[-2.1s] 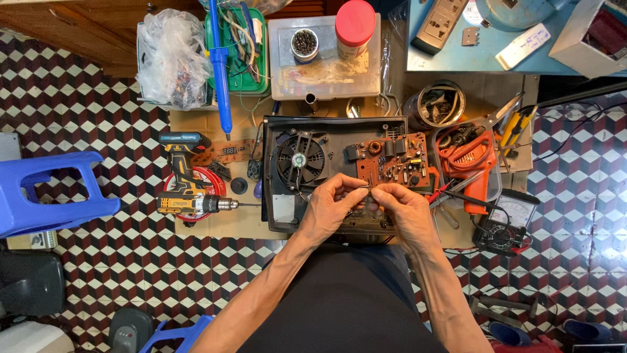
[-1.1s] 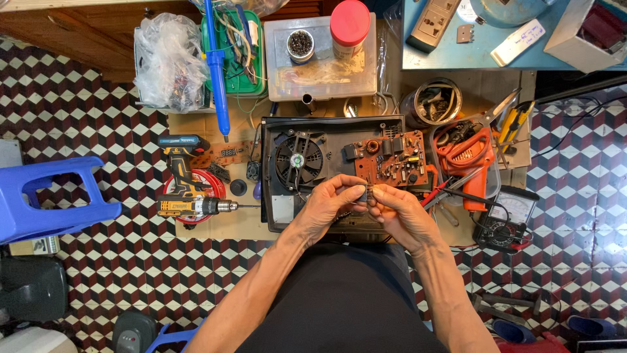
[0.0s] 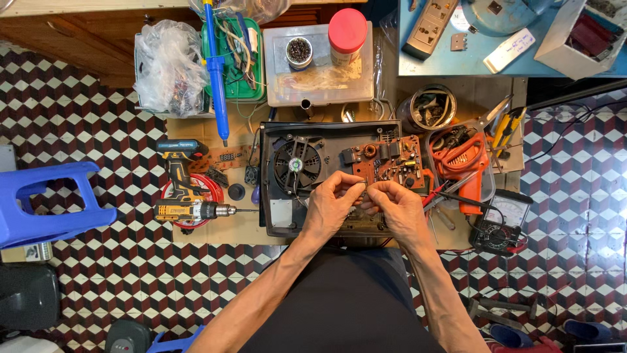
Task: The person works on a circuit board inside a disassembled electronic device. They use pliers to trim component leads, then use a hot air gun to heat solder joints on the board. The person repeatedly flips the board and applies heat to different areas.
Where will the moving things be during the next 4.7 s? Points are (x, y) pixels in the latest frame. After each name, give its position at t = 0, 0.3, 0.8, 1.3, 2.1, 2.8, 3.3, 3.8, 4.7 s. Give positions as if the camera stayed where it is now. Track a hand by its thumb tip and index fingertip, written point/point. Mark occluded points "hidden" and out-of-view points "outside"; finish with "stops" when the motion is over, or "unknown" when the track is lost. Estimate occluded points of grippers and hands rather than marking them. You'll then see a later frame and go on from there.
right hand: (373, 190)/(367, 191) (375, 189)/(370, 191) (380, 191)/(373, 192) (379, 191)/(372, 196) (376, 189)/(371, 189) (381, 189)/(375, 191) (380, 192)/(373, 193) (382, 190)/(378, 192) (377, 189)/(379, 179)

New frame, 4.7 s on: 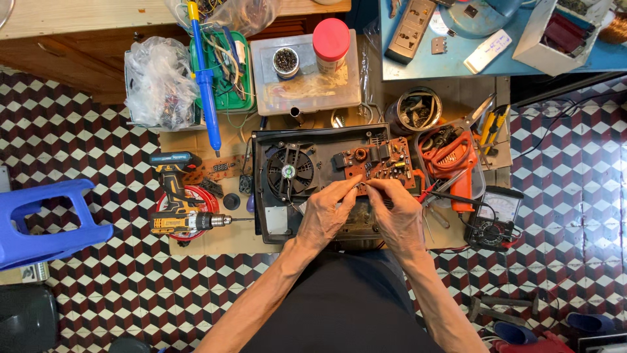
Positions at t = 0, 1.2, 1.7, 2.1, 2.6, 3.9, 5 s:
left hand: (353, 193)/(357, 176) (355, 193)/(359, 182) (350, 179)/(351, 179) (347, 174)/(348, 171) (345, 191)/(342, 188) (247, 262)/(249, 261) (373, 278)/(368, 271)
right hand: (369, 190)/(371, 181) (364, 188)/(368, 186) (450, 233)/(451, 230) (515, 165)/(508, 169) (491, 143)/(491, 136) (439, 224)/(433, 226) (489, 222)/(503, 224)

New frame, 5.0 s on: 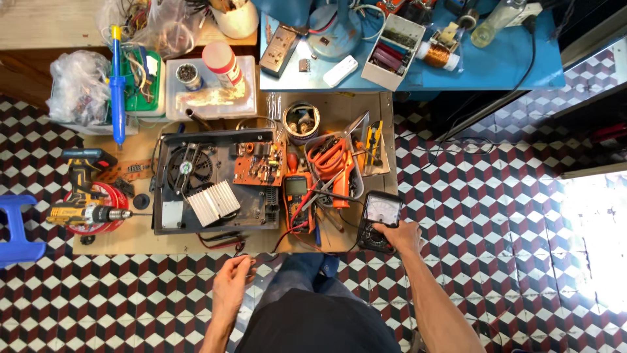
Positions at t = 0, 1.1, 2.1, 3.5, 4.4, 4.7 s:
black analog multimeter with leads: (379, 222) (368, 217) (495, 73) (573, 155) (499, 65) (497, 49)
left hand: (246, 262)/(249, 259) (333, 191)/(338, 194) (356, 197)/(351, 199) (387, 280)/(384, 280) (442, 160)/(437, 156) (390, 164)/(387, 166)
right hand: (375, 228)/(393, 233) (393, 205)/(398, 207) (513, 64)/(507, 74) (605, 100)/(565, 102) (523, 44)/(511, 66) (517, 37)/(516, 49)

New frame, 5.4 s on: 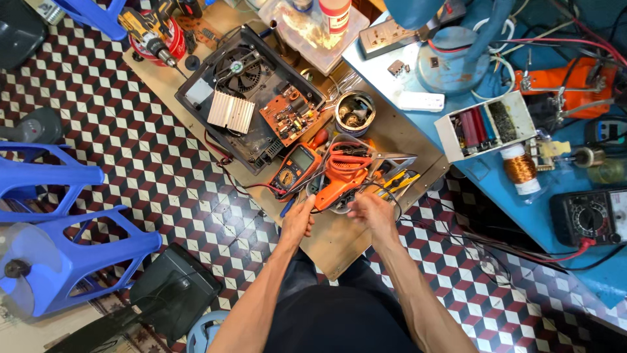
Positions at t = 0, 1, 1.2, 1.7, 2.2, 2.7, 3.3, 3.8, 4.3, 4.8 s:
orange soldering gun: (336, 190) (345, 195) (332, 217) (336, 241) (333, 233) (321, 228) stops
orange digital multimeter: (294, 170) (294, 170) (294, 170) (294, 170) (294, 170) (294, 170) (290, 158) (246, 175) (277, 164) (350, 179)
clear plastic tub of tools: (345, 174) (345, 174) (345, 174) (345, 174) (345, 174) (329, 158) (339, 159) (338, 166) stops
left hand: (311, 200)/(314, 213) (345, 225)/(348, 238) (334, 252)/(340, 264) (340, 272)/(344, 280) (329, 263)/(325, 255) (281, 247)/(287, 248) (286, 181)/(265, 159) (235, 195)/(227, 173) (268, 190)/(260, 167) (338, 204)/(322, 181)
right hand: (361, 194)/(355, 198) (398, 179)/(394, 183) (391, 206)/(388, 211) (377, 226)/(372, 229) (370, 213)/(366, 216) (329, 199)/(331, 199) (317, 194)/(321, 194) (300, 186)/(302, 182) (286, 180)/(296, 179) (344, 194)/(361, 193)

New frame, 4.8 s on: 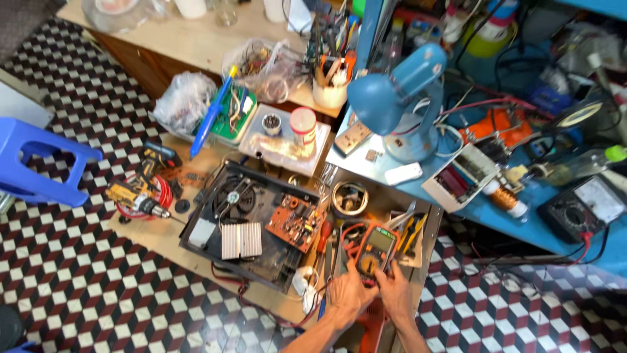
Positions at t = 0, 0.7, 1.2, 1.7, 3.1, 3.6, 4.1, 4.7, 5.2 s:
orange digital multimeter: (375, 254) (371, 249) (373, 265) (355, 241) (346, 246) stops
open black device casing with fan and circuit board: (251, 225) (251, 225) (251, 225) (251, 225) (250, 270) (241, 323) (242, 329) (240, 259) (248, 199)
left hand: (379, 283)/(352, 266) (342, 273)/(346, 257) (272, 317)/(276, 303) (231, 262)/(239, 252) (193, 239)/(193, 239) (188, 280)/(188, 279) (191, 294)/(192, 292) (201, 227)/(200, 227) (212, 188)/(210, 191)
right hand: (376, 270)/(388, 262) (401, 253)/(391, 245) (384, 279)/(382, 275) (337, 254)/(345, 251) (299, 304)/(307, 306) outside outside (291, 298)/(297, 295) (294, 218)/(301, 221)

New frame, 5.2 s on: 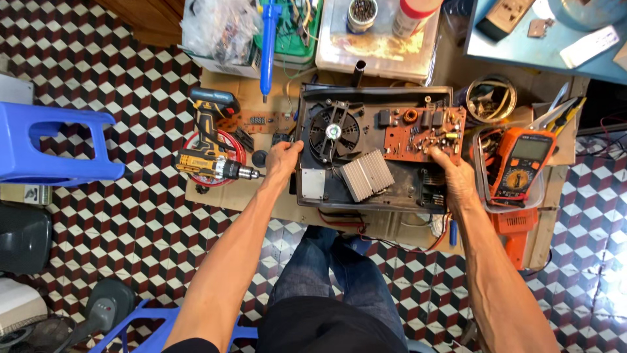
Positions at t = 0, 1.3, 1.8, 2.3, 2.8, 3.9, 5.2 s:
small black electronic component: hidden hidden hidden hidden hidden (520, 100) (506, 110)
red and black handled pliers: hidden hidden (465, 275) (487, 268) (538, 172) (542, 145) (549, 150)
left hand: (301, 143)/(292, 147) (325, 227)/(326, 217) (370, 219)/(374, 206) (424, 143)/(427, 139) (474, 103)/(480, 102) (512, 94)/(517, 94) (501, 114)/(507, 106)
right hand: (438, 155)/(437, 155) (386, 233)/(388, 232) (472, 288)/(453, 286) (501, 221)/(474, 198) (512, 188)/(474, 186) (520, 158)/(482, 169) (527, 167)/(495, 185)

